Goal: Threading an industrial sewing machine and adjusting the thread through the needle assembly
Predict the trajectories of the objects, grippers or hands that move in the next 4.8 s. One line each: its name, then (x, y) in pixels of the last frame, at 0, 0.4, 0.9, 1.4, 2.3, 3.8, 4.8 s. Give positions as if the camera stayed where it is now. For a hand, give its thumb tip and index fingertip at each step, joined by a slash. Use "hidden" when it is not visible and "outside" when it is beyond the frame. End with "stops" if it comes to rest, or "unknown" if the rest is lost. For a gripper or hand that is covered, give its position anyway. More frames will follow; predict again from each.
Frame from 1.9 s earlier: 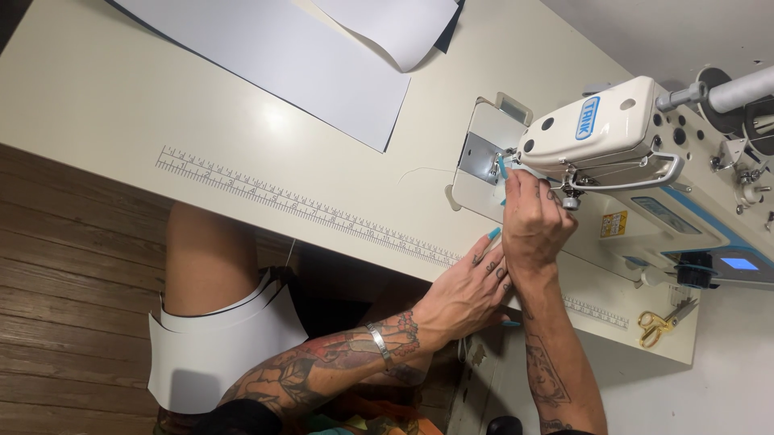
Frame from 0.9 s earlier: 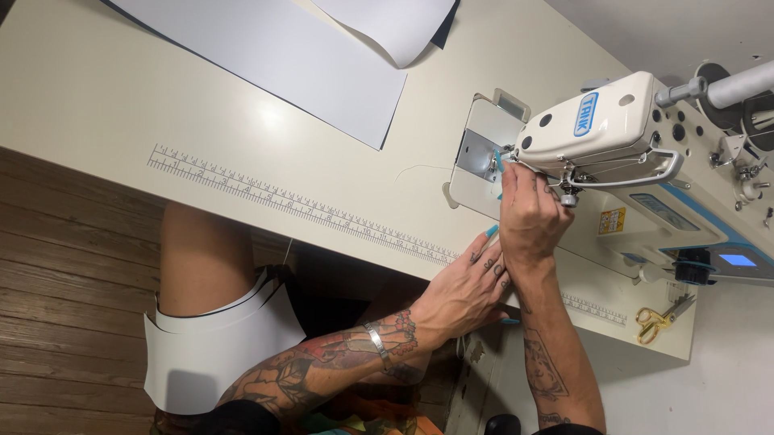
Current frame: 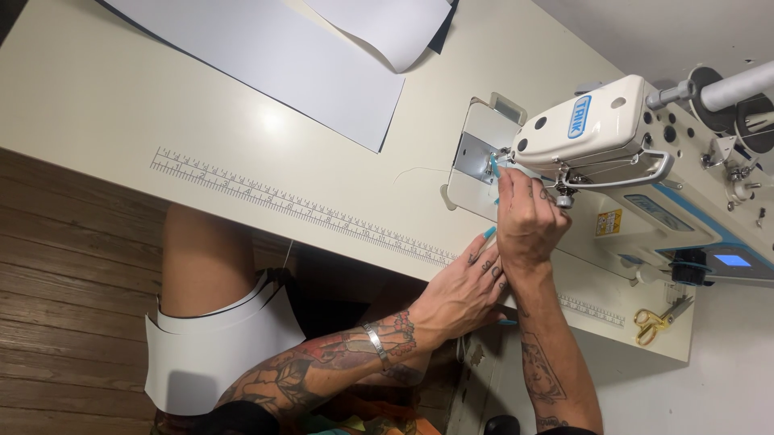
white sewing thread: (497, 168) (498, 168) (500, 166) (500, 166) (499, 163) (509, 245) (576, 348)
left hand: (502, 313)/(509, 265) (500, 312)/(510, 265) (500, 314)/(512, 263) (502, 315)/(510, 263) (503, 313)/(510, 263) (496, 249)/(504, 220) (570, 343)/(610, 297)
right hand: (500, 166)/(510, 171) (501, 166)/(511, 173) (505, 165)/(514, 173) (505, 163)/(515, 172) (503, 165)/(508, 171) (511, 253)/(521, 257) (639, 342)/(623, 345)

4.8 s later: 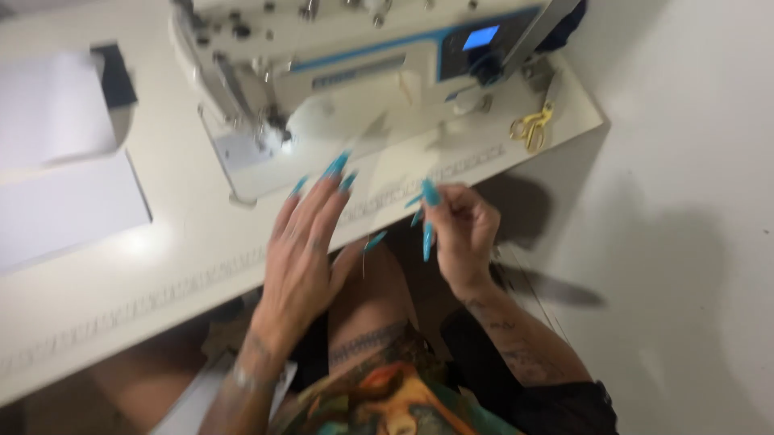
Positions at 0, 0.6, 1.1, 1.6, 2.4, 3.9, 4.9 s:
gold-handled scissors: (539, 117) (550, 124) (537, 141) (526, 173) (373, 302) (545, 130) (551, 118)
white sewing thread: (366, 248) (351, 218) (351, 254) (367, 235) (345, 224) (323, 275) (228, 305)
left hand: (371, 244)/(348, 191) (347, 260)/(361, 214) (340, 262)/(350, 252) (360, 250)/(373, 239) (336, 204)/(336, 185) (308, 275)/(304, 270) (190, 298)/(193, 281)
right hand: (430, 193)/(427, 205) (532, 134)/(558, 141) (529, 171)/(539, 179) (523, 210)/(520, 208) (407, 322)/(370, 354) (536, 124)/(554, 138) (255, 314)/(261, 309)

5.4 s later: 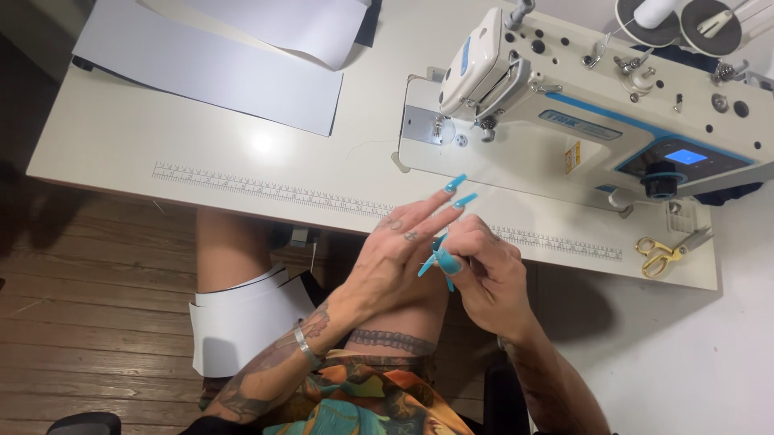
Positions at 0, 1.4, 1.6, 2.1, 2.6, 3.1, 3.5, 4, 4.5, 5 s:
white sewing thread: (438, 244) (434, 126) (437, 134) (434, 117) stops
left hand: (435, 233)/(461, 206) (366, 160)/(360, 151) stops
right hand: (444, 253)/(440, 259) (430, 126)/(442, 128) (435, 142)/(447, 140) (434, 118)/(446, 123) (438, 123)/(450, 126) (440, 124)/(449, 129) (442, 123)/(452, 128) (440, 119)/(452, 124) stops

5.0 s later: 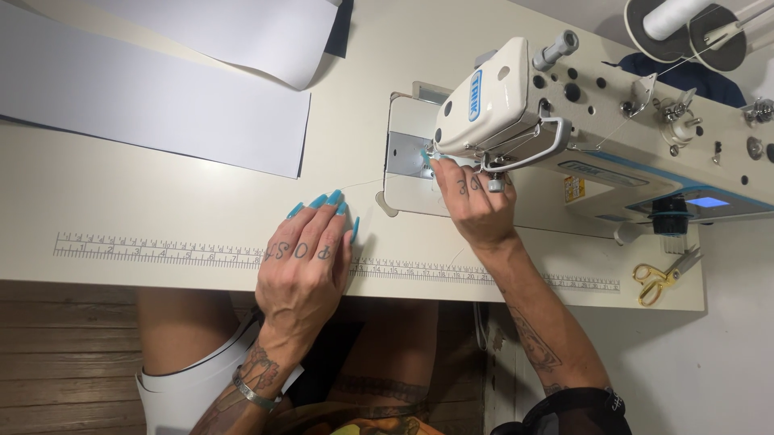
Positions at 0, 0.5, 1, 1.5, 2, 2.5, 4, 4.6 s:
white sewing thread: (433, 157) (436, 159) (430, 159) (433, 164) (438, 164) (438, 166) (397, 280) (359, 302)
left hand: (354, 227)/(346, 215) (354, 230)/(346, 215) (357, 185)/(373, 135) (439, 176)/(424, 147) (440, 162)/(425, 150) (432, 165)/(424, 163) (332, 324)/(323, 334) (329, 303)/(324, 313)
right hand: (435, 161)/(449, 164) (442, 164)/(453, 166) (433, 156)/(448, 155) (433, 166)/(451, 162) (437, 158)/(455, 160) (425, 167)/(459, 155) (453, 274)/(458, 255) (381, 308)/(375, 298)

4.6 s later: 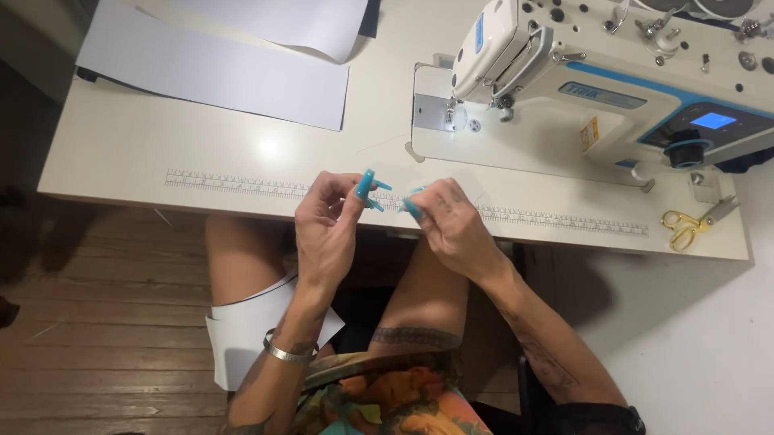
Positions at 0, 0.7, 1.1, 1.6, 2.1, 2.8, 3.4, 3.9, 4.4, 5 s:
white sewing thread: (392, 199) (445, 198) (501, 185) (492, 151) (479, 146) (485, 143) (494, 123) (472, 174) (470, 145) (467, 107)
left hand: (368, 186)/(365, 198) (417, 219)/(426, 179) (477, 214)/(507, 149) (478, 162)/(486, 163) (473, 120)/(484, 131) (482, 117)/(491, 137) (491, 100)/(483, 124) unknown
right hand: (411, 211)/(406, 209) (476, 205)/(457, 212) (534, 180)/(502, 187) (530, 160)/(514, 150) (497, 179)/(482, 171) (491, 181)/(485, 165) (495, 171)/(498, 154) (455, 192)/(485, 155) (492, 172)/(496, 158) (507, 131)/(507, 116)

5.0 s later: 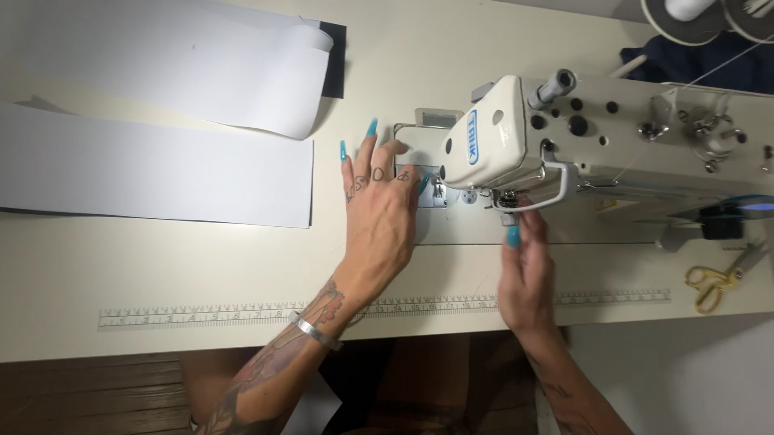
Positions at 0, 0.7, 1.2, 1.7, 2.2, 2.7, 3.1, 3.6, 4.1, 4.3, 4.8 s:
white sewing thread: (466, 199) (437, 179) (434, 174) (432, 176) (431, 176) (432, 176) (434, 174) (433, 175) (430, 174) (435, 179) (448, 189)
left hand: (409, 186)/(415, 179) (412, 179)/(421, 164) (411, 185)/(420, 168) (411, 185)/(417, 167) (413, 186)/(418, 169) (412, 185)/(417, 168) (413, 186)/(419, 167) (413, 186)/(419, 167) (414, 184)/(418, 168) (410, 190)/(417, 171) (419, 190)/(425, 169)
right hand: (516, 236)/(515, 207) (457, 206)/(454, 175) (455, 206)/(454, 176) (454, 206)/(452, 178) (451, 204)/(449, 176) (455, 206)/(455, 178) (455, 205)/(455, 177) (454, 204)/(455, 175) (455, 204)/(454, 174) (472, 209)/(466, 180) (458, 197)/(469, 195)

